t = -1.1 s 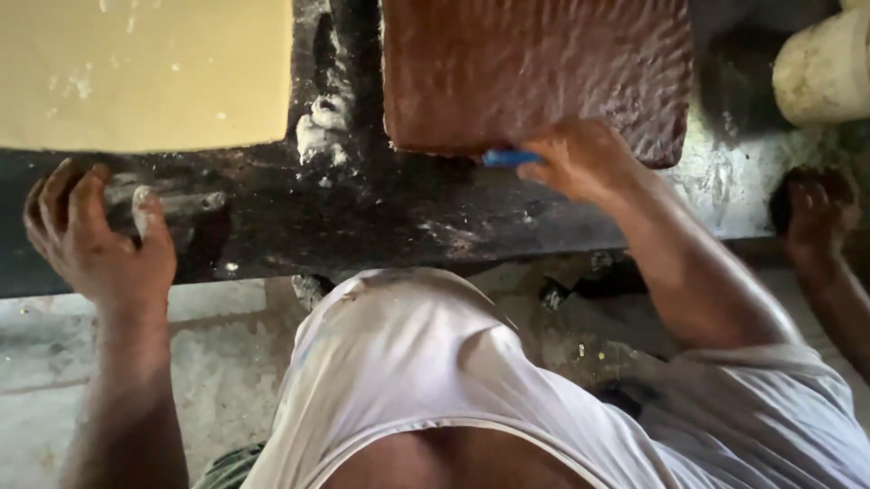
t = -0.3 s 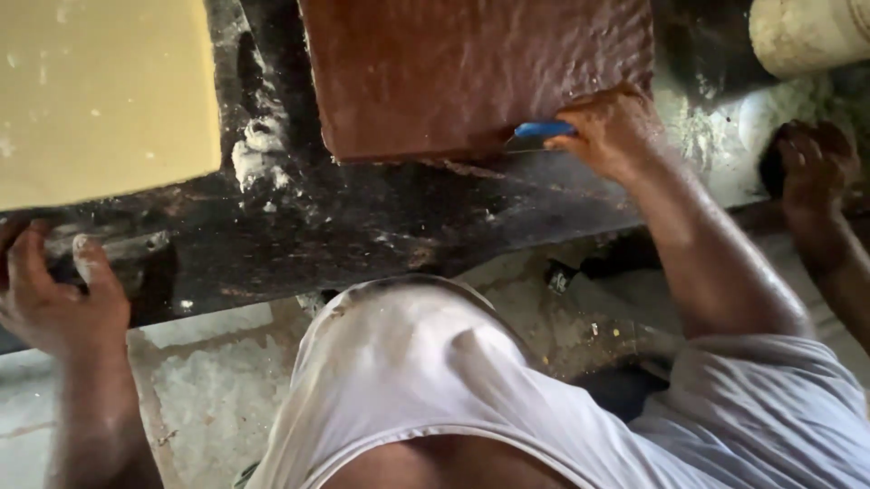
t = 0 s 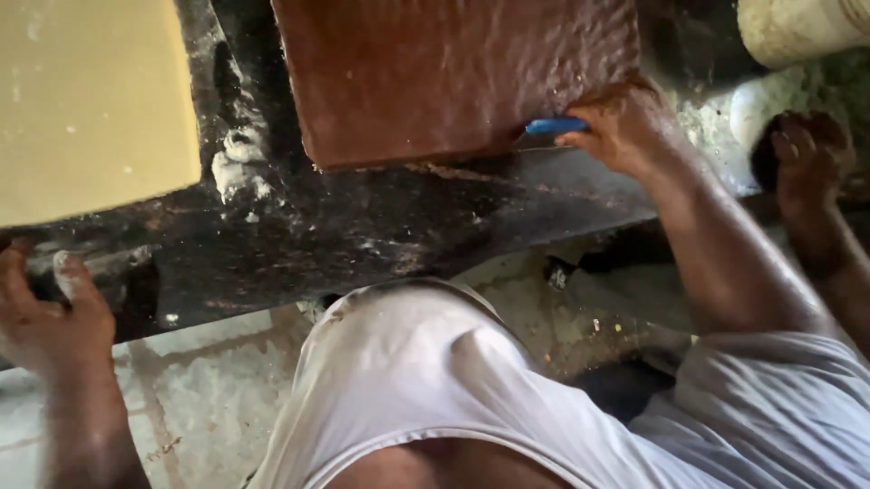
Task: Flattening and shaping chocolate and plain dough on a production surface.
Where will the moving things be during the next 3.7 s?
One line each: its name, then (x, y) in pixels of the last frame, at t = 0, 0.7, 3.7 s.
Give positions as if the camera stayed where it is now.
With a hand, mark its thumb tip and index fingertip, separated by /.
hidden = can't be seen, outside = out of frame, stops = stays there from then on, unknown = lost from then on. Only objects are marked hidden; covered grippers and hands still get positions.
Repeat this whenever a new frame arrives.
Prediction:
dough scraper with blue handle: (568, 130) (614, 143) hidden
left hand: (70, 267)/(26, 251) (56, 293)/(42, 318) (22, 260)/outside
right hand: (566, 144)/(572, 125) (612, 157)/(617, 139) outside

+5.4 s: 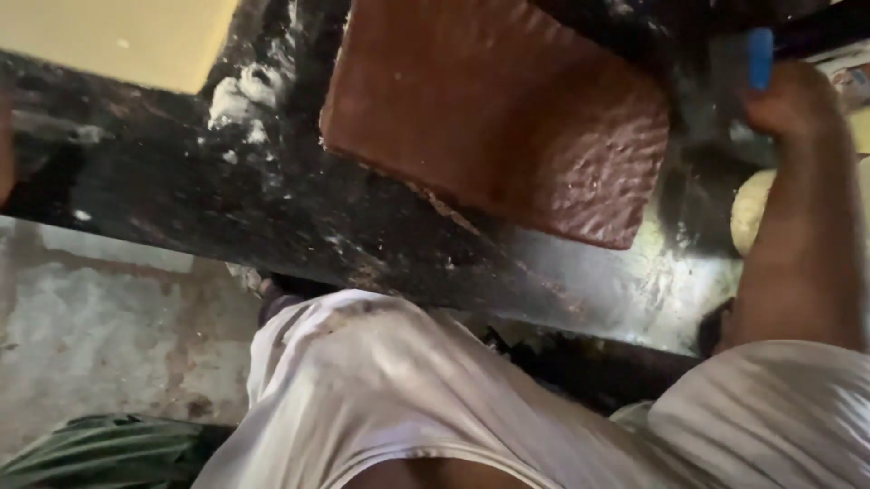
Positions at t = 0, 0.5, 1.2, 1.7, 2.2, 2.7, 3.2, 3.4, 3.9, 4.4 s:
dough scraper with blue handle: (741, 82) (684, 140) (703, 172) (718, 180) outside outside (426, 0) (414, 34) (421, 47) (434, 24)
right hand: (723, 86)/(747, 96) (690, 147)/(703, 147) (689, 182)/(701, 200) (702, 165)/(719, 168) outside outside outside (407, 15)/(421, 13) (412, 37)/(434, 42) (432, 24)/(443, 34)

